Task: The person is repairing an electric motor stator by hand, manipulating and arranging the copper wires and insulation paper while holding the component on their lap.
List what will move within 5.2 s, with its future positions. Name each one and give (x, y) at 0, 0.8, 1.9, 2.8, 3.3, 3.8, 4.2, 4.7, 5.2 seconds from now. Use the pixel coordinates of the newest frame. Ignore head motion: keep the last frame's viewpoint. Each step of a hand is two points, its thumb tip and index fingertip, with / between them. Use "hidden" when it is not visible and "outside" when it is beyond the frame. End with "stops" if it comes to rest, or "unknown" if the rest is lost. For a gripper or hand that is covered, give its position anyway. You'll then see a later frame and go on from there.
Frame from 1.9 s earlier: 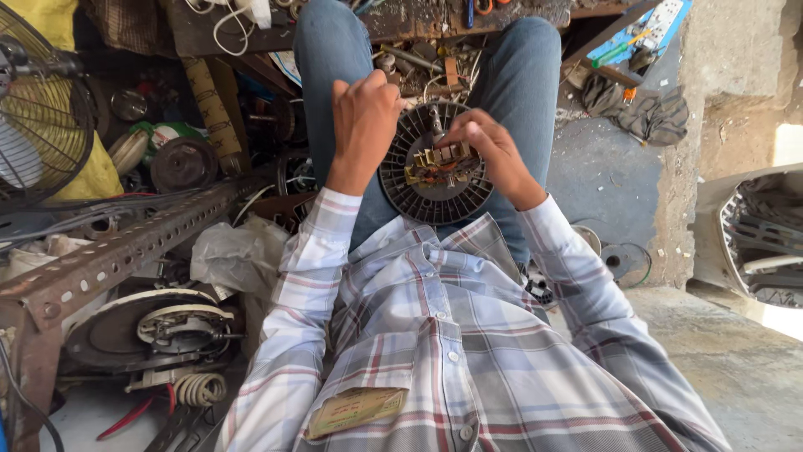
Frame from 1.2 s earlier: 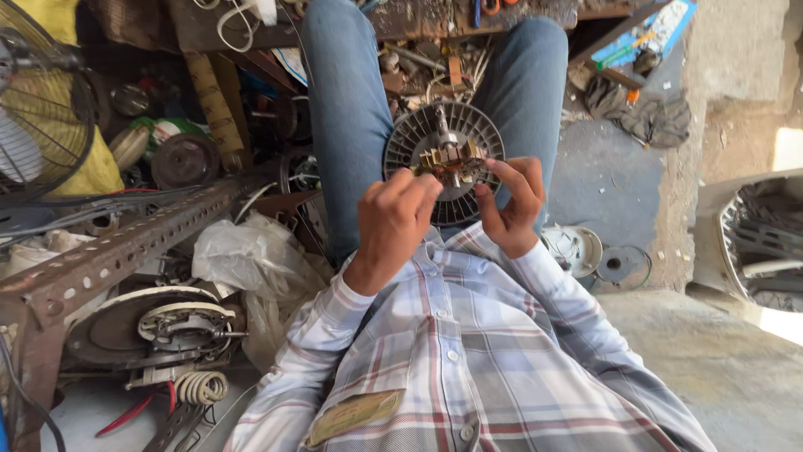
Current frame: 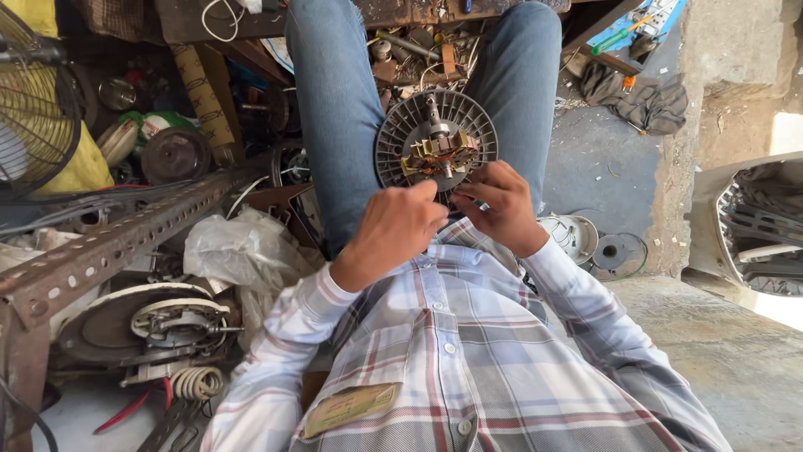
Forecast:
left hand: (443, 219)/(435, 221) (431, 99)/(418, 102) (410, 102)/(403, 105) (443, 201)/(439, 197) (444, 87)/(432, 99) (440, 169)/(429, 174) (420, 170)/(416, 163) (434, 169)/(427, 160) (456, 205)/(453, 201)
right hand: (454, 198)/(457, 188) (466, 157)/(469, 158) (449, 157)/(446, 143) (453, 174)/(435, 160) (453, 162)/(456, 162) (469, 106)/(449, 130) (459, 172)/(465, 151) (452, 139)/(436, 132) (446, 125)/(432, 137)

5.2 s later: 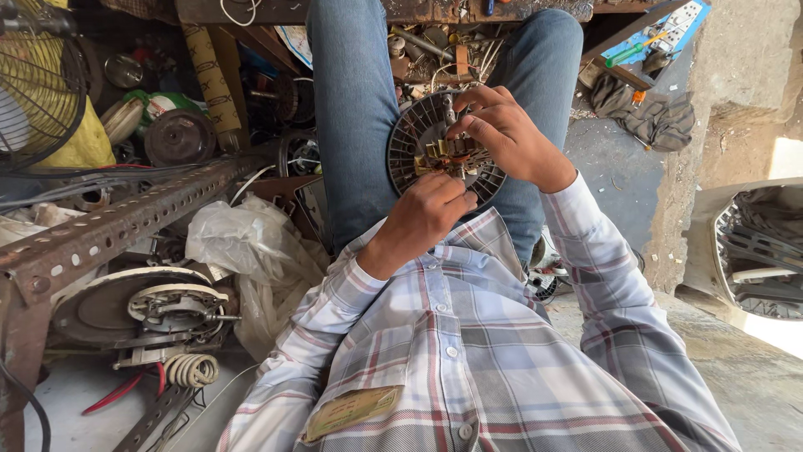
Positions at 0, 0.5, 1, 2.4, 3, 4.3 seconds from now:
left hand: (471, 205)/(469, 201) (466, 206)/(461, 201) (443, 171)/(452, 160) (450, 96)/(441, 95) (431, 90)/(431, 83) (439, 122)/(427, 125)
right hand: (468, 123)/(451, 135) (468, 128)/(449, 135) (472, 128)/(445, 127) (464, 155)/(467, 145) (453, 167)/(466, 170) (479, 154)/(458, 150)

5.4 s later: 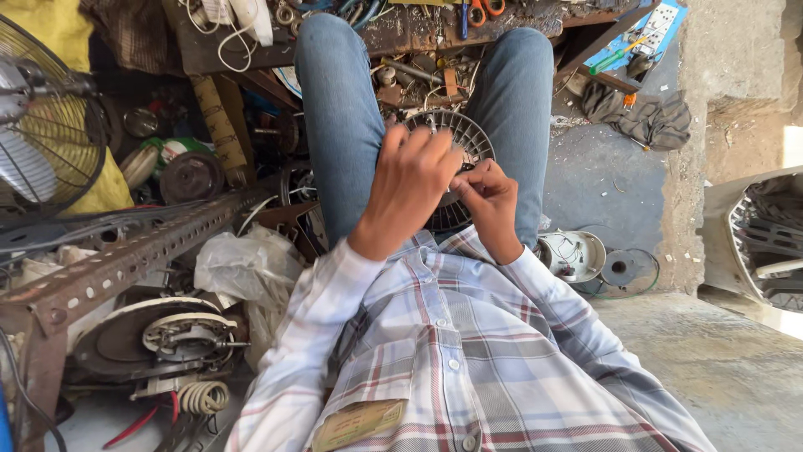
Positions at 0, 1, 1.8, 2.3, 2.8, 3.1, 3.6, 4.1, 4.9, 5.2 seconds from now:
motor stator with copper windings and steel shaft: (459, 169) (439, 165) (447, 162) (444, 163) (432, 164) (442, 166) (443, 159) (436, 164) (464, 165) (441, 167)
left hand: (452, 168)/(446, 169) (438, 210)/(435, 213) (433, 157)/(421, 164) (451, 216)/(443, 215) (444, 118)/(433, 120) (426, 123)/(413, 123) (443, 198)/(439, 204) (436, 115)/(423, 114) (457, 171)/(451, 177) (458, 119)/(445, 106)
right hand: (452, 183)/(454, 181) (446, 213)/(444, 194) (478, 133)/(451, 148) (459, 206)/(445, 190) (459, 172)/(460, 172) (473, 124)/(456, 141) (447, 203)/(447, 191) (470, 154)/(465, 140) (448, 190)/(455, 185) (454, 180)/(459, 179)

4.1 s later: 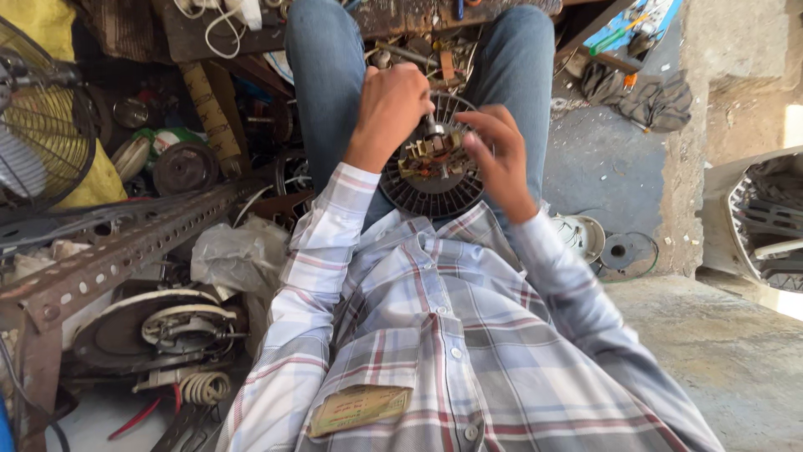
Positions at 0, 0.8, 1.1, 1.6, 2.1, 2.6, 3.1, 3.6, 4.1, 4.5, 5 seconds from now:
motor stator with copper windings and steel shaft: (434, 152) (463, 152) (440, 155) (446, 152) (466, 158) (434, 158) (437, 155) (435, 150) (439, 144) (457, 155) (440, 148)
left hand: (434, 101)/(421, 100) (456, 158)/(449, 164) (457, 105)/(443, 92) (437, 158)/(416, 160) (454, 156)/(448, 164) (403, 107)/(390, 118) (436, 203)/(430, 212) (428, 99)/(416, 96) (443, 196)/(436, 191) (462, 113)/(450, 126) (420, 122)/(407, 126)
right hand: (469, 141)/(464, 127) (447, 179)/(454, 174) (453, 168)/(459, 168) (470, 112)/(449, 129) (450, 182)/(453, 182) (463, 121)/(444, 140) (452, 201)/(439, 189) (473, 144)/(472, 145) (464, 137)/(464, 119) (449, 170)/(450, 167) (468, 113)/(444, 132)

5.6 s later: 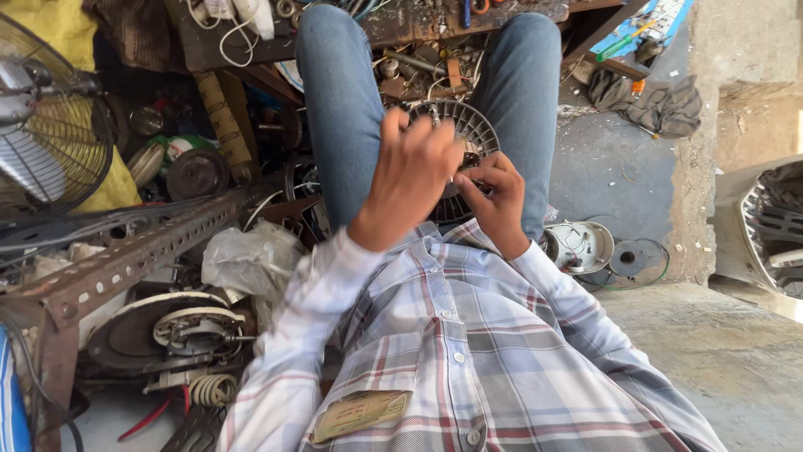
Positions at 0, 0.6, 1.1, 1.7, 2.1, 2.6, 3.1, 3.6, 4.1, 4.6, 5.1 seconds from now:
motor stator with copper windings and steel shaft: (463, 158) (447, 156) (441, 154) (446, 165) (438, 163) (436, 156) (441, 152) (429, 142) (425, 145) (417, 139) (424, 147)
left hand: (452, 158)/(448, 164) (426, 130)/(411, 140) (443, 201)/(438, 209) (459, 99)/(450, 102) (416, 101)/(406, 107) (448, 215)/(443, 221) (451, 88)/(443, 92) (430, 98)/(419, 100) (414, 88)/(405, 88) (411, 85)/(403, 85) (426, 163)/(416, 162)
right hand: (456, 180)/(461, 174) (475, 109)/(450, 139) (451, 202)/(454, 189) (454, 179)/(451, 177) (469, 127)/(452, 140) (461, 154)/(459, 160) (454, 171)/(458, 170) (439, 156)/(438, 143) (441, 169)/(443, 161) (457, 128)/(439, 133) (451, 111)/(432, 146)

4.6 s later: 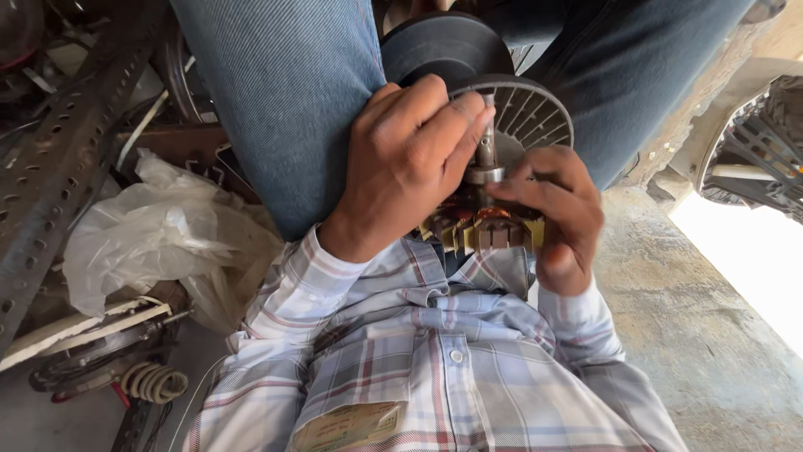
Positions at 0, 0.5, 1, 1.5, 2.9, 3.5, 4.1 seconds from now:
motor stator with copper windings and steel shaft: (483, 226) (481, 213) (476, 195) (503, 203) (489, 227) (495, 242) (491, 225)
left hand: (490, 109)/(475, 106) (483, 253)/(469, 248) (481, 291)/(480, 287) (528, 225)/(510, 226) (482, 259)/(465, 249) (483, 264)/(467, 250) (467, 269)/(464, 258)
right hand: (566, 262)/(510, 192) (553, 197)/(486, 190) (473, 242)/(488, 238) (482, 227)/(478, 225) (551, 217)/(492, 200) (494, 241)/(515, 203) (494, 242)/(491, 213)

